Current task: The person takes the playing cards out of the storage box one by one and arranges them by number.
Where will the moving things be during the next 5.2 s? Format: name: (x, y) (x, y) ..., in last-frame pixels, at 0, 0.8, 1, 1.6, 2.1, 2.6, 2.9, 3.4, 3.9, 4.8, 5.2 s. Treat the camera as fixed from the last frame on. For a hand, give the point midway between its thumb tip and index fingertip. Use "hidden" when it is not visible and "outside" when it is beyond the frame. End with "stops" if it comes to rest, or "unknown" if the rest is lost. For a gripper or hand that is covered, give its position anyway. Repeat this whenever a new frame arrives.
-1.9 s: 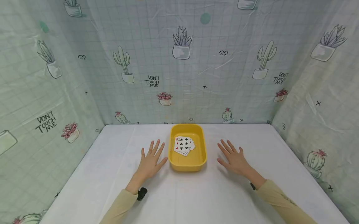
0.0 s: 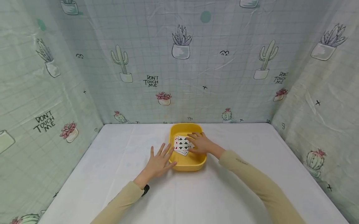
six of clubs playing card: (183, 143) (183, 143) (183, 143) (184, 145) (184, 146) (183, 145) (183, 145) (186, 143) (190, 141) (202, 139) (209, 139)
right hand: (186, 144) (182, 145) (181, 146) (180, 148) (181, 147) (182, 145) (183, 144) (185, 144) (190, 142) (203, 139) (210, 139)

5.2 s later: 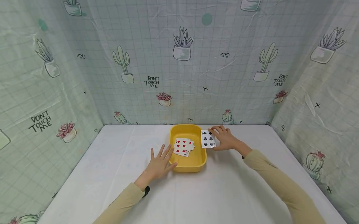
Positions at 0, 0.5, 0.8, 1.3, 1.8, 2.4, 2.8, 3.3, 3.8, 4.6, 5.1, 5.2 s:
six of clubs playing card: (208, 139) (214, 138) (217, 138) (216, 140) (214, 143) stops
right hand: (209, 139) (215, 138) (218, 138) (217, 141) (215, 143) (214, 144) (214, 144) (210, 138) (200, 135) (184, 141) (180, 146) (180, 146)

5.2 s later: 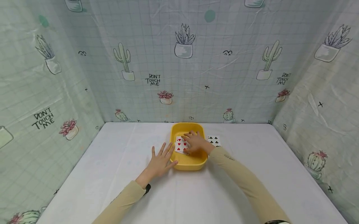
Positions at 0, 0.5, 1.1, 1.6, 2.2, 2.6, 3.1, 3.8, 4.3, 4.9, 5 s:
six of hearts playing card: (182, 144) (182, 144) (183, 143) (183, 144) (183, 145) (186, 141) (193, 139) (203, 137) (215, 138) (225, 135) (226, 135)
right hand: (181, 144) (181, 145) (182, 145) (183, 145) (184, 145) (187, 142) (193, 140) (204, 138) (216, 137) (227, 134) (227, 134)

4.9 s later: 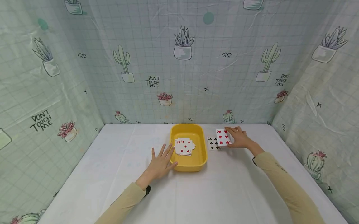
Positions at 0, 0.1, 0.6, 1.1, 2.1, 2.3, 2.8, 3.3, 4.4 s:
six of hearts playing card: (224, 138) (225, 138) (227, 139) (226, 142) stops
right hand: (225, 137) (226, 137) (228, 139) (228, 141) (228, 142) (228, 142) (224, 138) (213, 137) (188, 141)

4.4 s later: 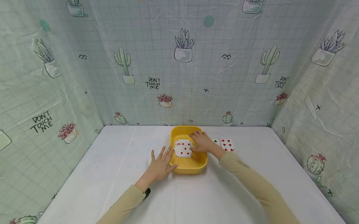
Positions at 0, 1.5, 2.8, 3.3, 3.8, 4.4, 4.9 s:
five of diamonds playing card: (185, 149) (184, 149) (187, 148) (190, 146) (199, 143) (210, 147) (216, 150)
right hand: (188, 143) (181, 150) (184, 147) (186, 147) (195, 144) (207, 146) (214, 150)

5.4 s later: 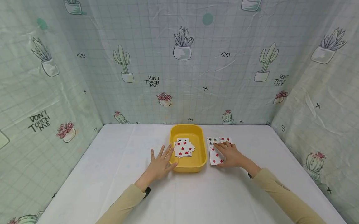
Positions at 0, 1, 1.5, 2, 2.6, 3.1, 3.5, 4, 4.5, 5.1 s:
right hand: (214, 155) (213, 161) (214, 161) (214, 160) (209, 150) (203, 145) (196, 145) (186, 147) (181, 148) (178, 151)

